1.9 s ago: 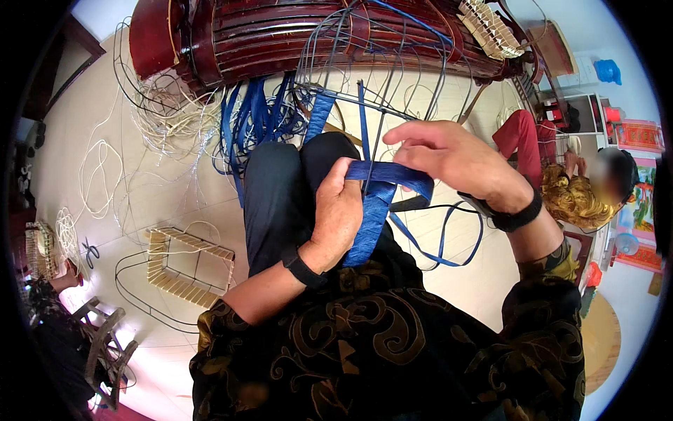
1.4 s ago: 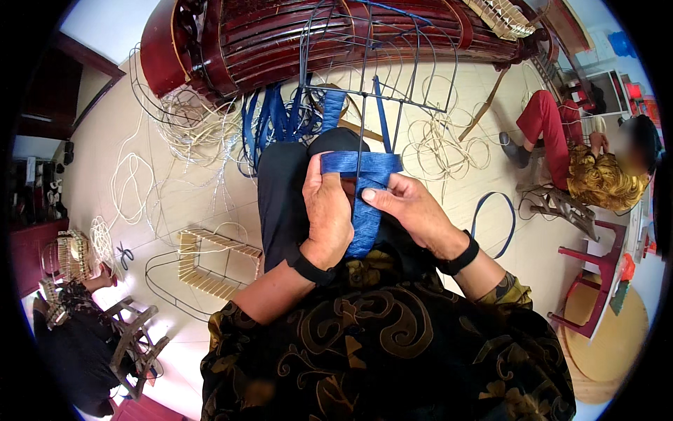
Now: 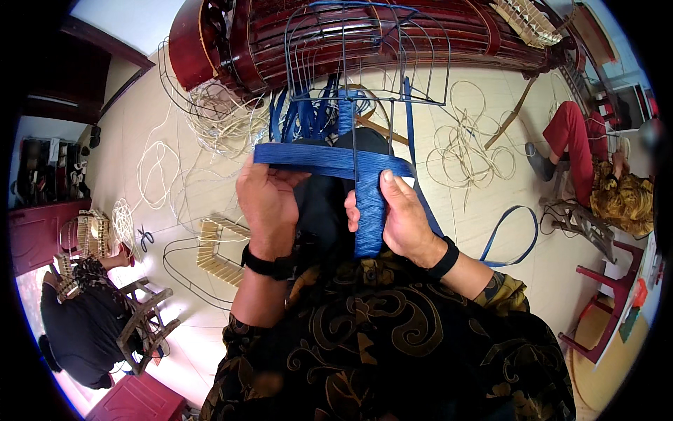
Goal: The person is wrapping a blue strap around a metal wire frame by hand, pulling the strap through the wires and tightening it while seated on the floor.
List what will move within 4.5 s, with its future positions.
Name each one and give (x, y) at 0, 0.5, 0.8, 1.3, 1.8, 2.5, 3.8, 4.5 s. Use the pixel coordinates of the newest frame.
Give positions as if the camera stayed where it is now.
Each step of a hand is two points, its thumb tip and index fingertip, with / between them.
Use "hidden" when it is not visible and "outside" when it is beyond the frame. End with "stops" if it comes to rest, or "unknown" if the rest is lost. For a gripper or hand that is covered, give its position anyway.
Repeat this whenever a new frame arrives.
black wire basket frame with handle: (353, 105) (342, 107) (344, 108) (349, 107) (355, 112) (340, 112) (356, 124) (344, 124)
long flat blue strap: (321, 159) (308, 159) (313, 165) (283, 158) (323, 148) (344, 162) (286, 150) (356, 173)
left hand: (261, 150)/(277, 146) (247, 147)/(245, 138) (261, 168)/(260, 155) (150, 178)/(149, 166) (218, 204)/(201, 170) (340, 153)/(335, 154) (128, 210)/(126, 216) (329, 188)/(332, 177)
right hand: (388, 168)/(354, 193) (367, 172)/(347, 196) (366, 174)/(349, 191) (368, 171)/(355, 186) (375, 163)/(363, 175) (362, 172)/(350, 181) (378, 170)/(365, 180) (369, 176)/(356, 185)

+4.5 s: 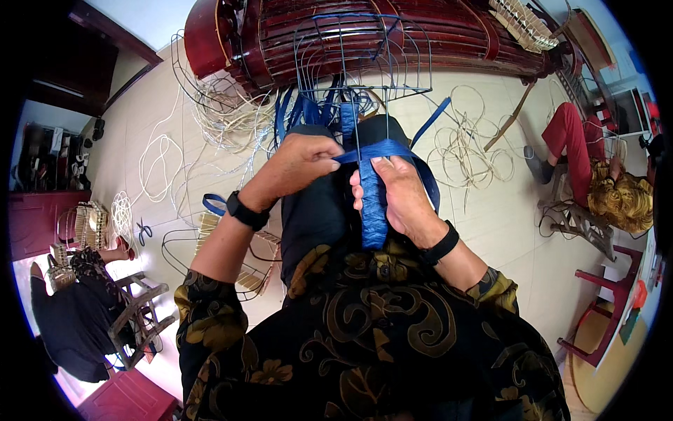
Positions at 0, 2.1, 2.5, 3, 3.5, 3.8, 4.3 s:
black wire basket frame with handle: (352, 107) (345, 116) (351, 112) (347, 110) (344, 102) (338, 99) (332, 96)
long flat blue strap: (363, 154) (320, 152) (318, 145) (307, 149) (302, 150) (303, 148) (301, 124)
left hand: (337, 168)/(340, 158) (229, 177)/(251, 177) (338, 135)/(361, 156) (333, 136)/(342, 168) (334, 137)/(345, 169) (336, 136)/(344, 163) (337, 118)/(336, 125)
right hand: (376, 157)/(362, 166) (368, 154)/(356, 162) (366, 158)/(354, 159) (351, 172)/(347, 171) (370, 154)/(347, 163) (366, 149)/(346, 162) (350, 146)/(341, 155)

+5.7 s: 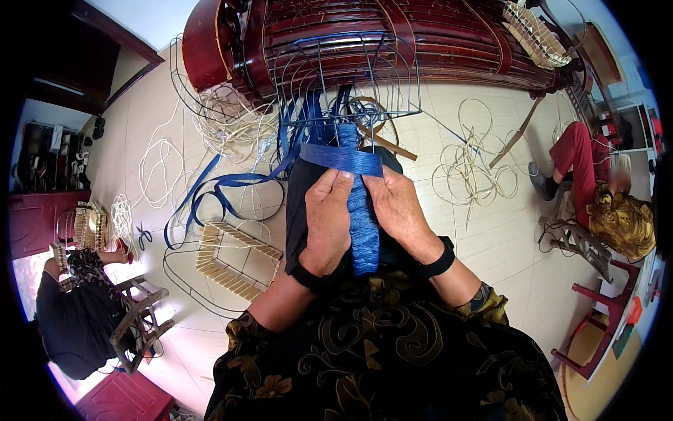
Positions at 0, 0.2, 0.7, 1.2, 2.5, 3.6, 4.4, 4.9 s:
black wire basket frame with handle: (347, 126) (347, 128) (360, 128) (364, 128) (358, 134) (362, 125) (360, 125) (361, 134)
long flat blue strap: (342, 159) (350, 163) (365, 162) (371, 160) (375, 163) (359, 148) (359, 144) (409, 160)
left hand: (344, 171)/(359, 168) (346, 169)/(360, 164) (359, 167)/(379, 167) (363, 167)/(389, 169) (363, 170)/(385, 177) (372, 166)/(386, 160) (369, 173)/(382, 162) (344, 185)/(358, 184)
right hand: (365, 174)/(361, 179) (381, 166)/(387, 173) (399, 162)/(397, 169) (408, 168)/(401, 176) (409, 175)/(407, 176) (392, 154)/(391, 141) (400, 143)/(382, 132) (544, 181)/(516, 156)

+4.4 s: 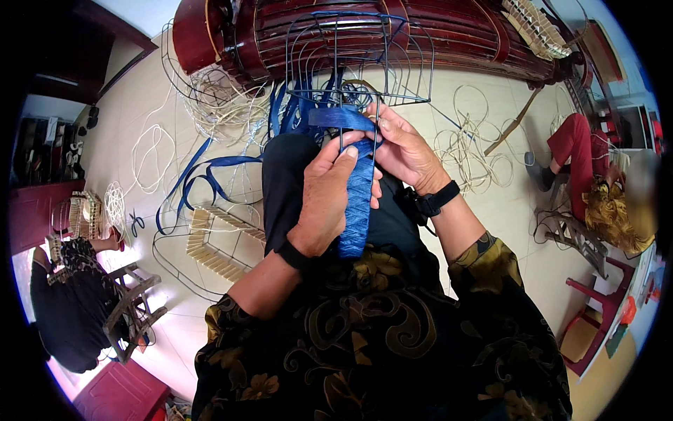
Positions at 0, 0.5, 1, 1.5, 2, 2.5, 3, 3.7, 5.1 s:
black wire basket frame with handle: (345, 100) (344, 108) (329, 112) (359, 122) (308, 107) (350, 117) (317, 113) (355, 125) (382, 120)
long flat blue strap: (344, 119) (398, 139) (390, 126) (339, 159) (402, 140) (343, 148) (403, 142) (371, 181) (413, 182)
left hand: (354, 148)/(367, 138) (327, 160)/(342, 160) (314, 163)/(329, 161) (346, 179)/(361, 180) (297, 169)/(306, 148) (329, 175)/(345, 174) (303, 164)/(314, 145) (341, 181)/(354, 161) (361, 163)/(390, 165)
right hand: (386, 119)/(369, 108) (540, 165)/(510, 138) (592, 224)/(586, 221) (386, 162)/(385, 153) (591, 233)/(593, 232) (397, 160)/(393, 144) (583, 222)/(591, 219) (382, 178)/(376, 183) (428, 181)/(444, 194)

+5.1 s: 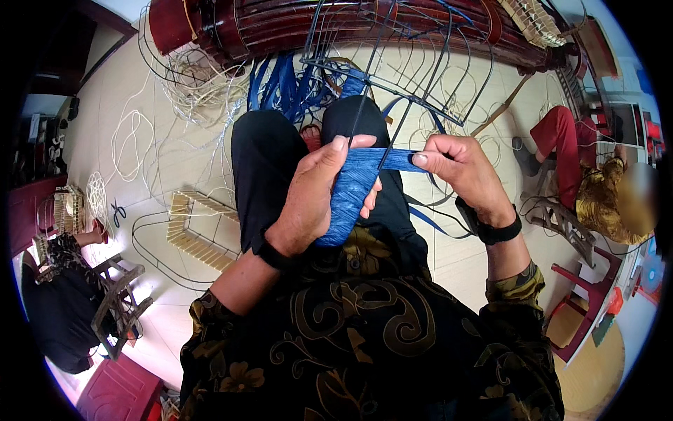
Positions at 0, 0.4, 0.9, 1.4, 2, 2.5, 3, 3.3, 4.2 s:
black wire basket frame with handle: (364, 93) (365, 88) (374, 85) (400, 79) (399, 74) (395, 68) (384, 63) (381, 41) (329, 61)
long flat blue strap: (397, 160) (400, 158) (386, 132) (416, 144) (418, 132) (413, 126) (357, 93) (349, 88) (320, 91)
left hand: (340, 139)/(373, 142) (345, 138)/(376, 139) (356, 131)/(385, 131) (375, 132)/(396, 127) (382, 130)/(391, 93) (374, 105)/(380, 91) (345, 94)/(342, 87) (345, 93)/(345, 85) (277, 63)/(291, 59)
right hand: (414, 159)/(431, 173) (414, 154)/(429, 179) (388, 115)/(387, 138) (401, 118)/(396, 132) (398, 119)/(391, 127) (392, 110)/(388, 118) (388, 87)/(391, 66) (368, 93)/(369, 80) (352, 117)/(357, 129)

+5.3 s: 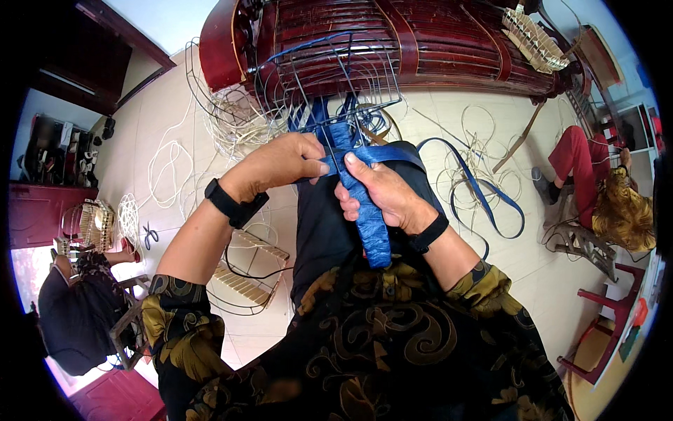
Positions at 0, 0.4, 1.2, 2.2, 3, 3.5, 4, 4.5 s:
black wire basket frame with handle: (336, 118) (330, 128) (344, 131) (360, 134) (347, 134) (340, 139) (327, 141) (360, 130)
long flat blue strap: (363, 156) (299, 181) (269, 178) (272, 189) (300, 153) (281, 172) (344, 169) (278, 157)
left hand: (325, 171)/(308, 179) (247, 199)/(254, 215) (165, 211)/(176, 225) (116, 250)/(123, 253) (242, 178)/(243, 183) (158, 205)/(158, 194) (333, 169)/(345, 163) (127, 265)/(130, 265)
right hand: (350, 154)/(346, 178) (349, 160)/(348, 182) (358, 161)/(356, 181) (377, 157)/(373, 171) (362, 167)/(361, 179) (354, 171)/(355, 182) (343, 182)/(345, 197) (373, 165)/(371, 178)

